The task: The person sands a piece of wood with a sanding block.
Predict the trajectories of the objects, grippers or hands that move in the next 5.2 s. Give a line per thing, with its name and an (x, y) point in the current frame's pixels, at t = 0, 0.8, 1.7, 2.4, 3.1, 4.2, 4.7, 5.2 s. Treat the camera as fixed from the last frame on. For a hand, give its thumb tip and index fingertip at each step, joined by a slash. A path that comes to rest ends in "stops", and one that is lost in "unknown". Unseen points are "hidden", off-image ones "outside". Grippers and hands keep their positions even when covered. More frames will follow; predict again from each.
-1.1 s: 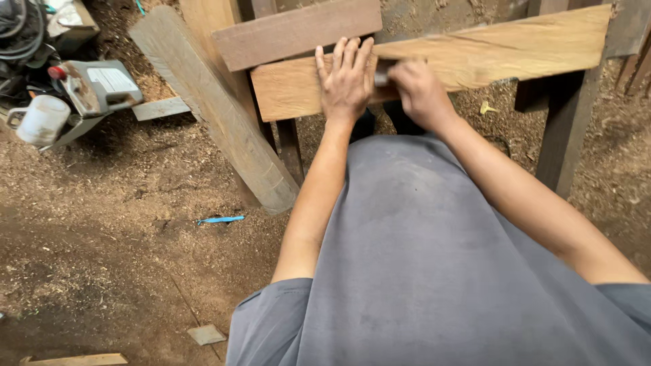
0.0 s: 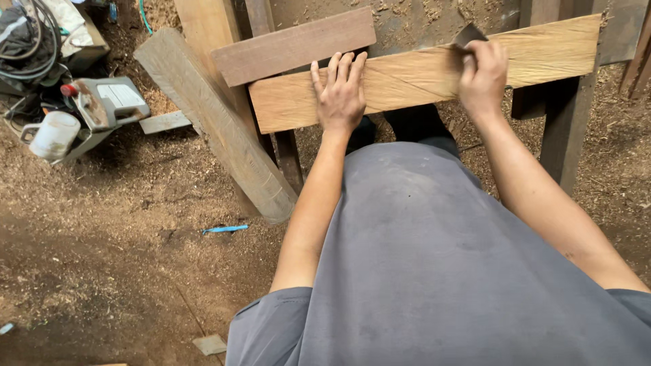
dark folded sandpaper: (467, 43) (405, 72) (447, 88) (556, 35) (407, 69) (403, 84) (419, 61) (435, 65)
left hand: (357, 80)/(360, 52) (357, 79)/(360, 52) (414, 79)/(413, 45) (413, 68)/(419, 43) (358, 79)/(354, 53) (347, 78)/(344, 59) (349, 77)/(345, 59) (373, 80)/(360, 47)
right hand: (463, 62)/(457, 54) (418, 83)/(412, 80) (467, 99)/(459, 91) (562, 51)/(563, 44) (424, 87)/(418, 78) (417, 95)/(411, 89) (432, 69)/(424, 67) (455, 77)/(442, 71)

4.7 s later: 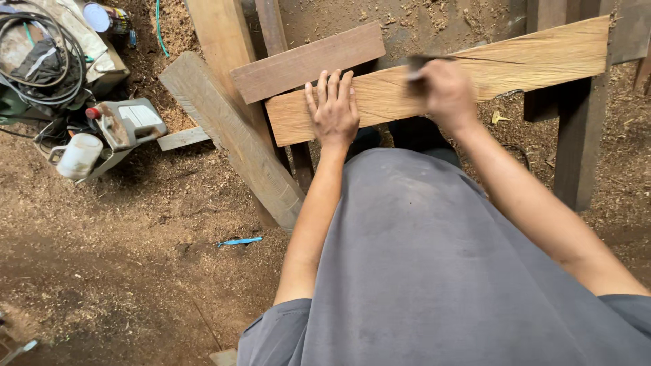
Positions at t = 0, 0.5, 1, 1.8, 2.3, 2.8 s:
dark folded sandpaper: (420, 71) (436, 74) (491, 80) (564, 58) (568, 68) (640, 60)
long light-colored wooden plank: (439, 82) (439, 82) (439, 82) (439, 82) (439, 82) (471, 82)
left hand: (352, 90)/(348, 72) (376, 91)/(362, 61) (444, 129)/(453, 59) (450, 121)/(477, 58) (494, 120)/(525, 45) (520, 106)/(573, 19)
right hand: (434, 78)/(426, 77) (456, 85)/(443, 80) (497, 93)/(494, 87) (564, 75)/(564, 68) (567, 85)/(567, 76) (642, 74)/(640, 68)

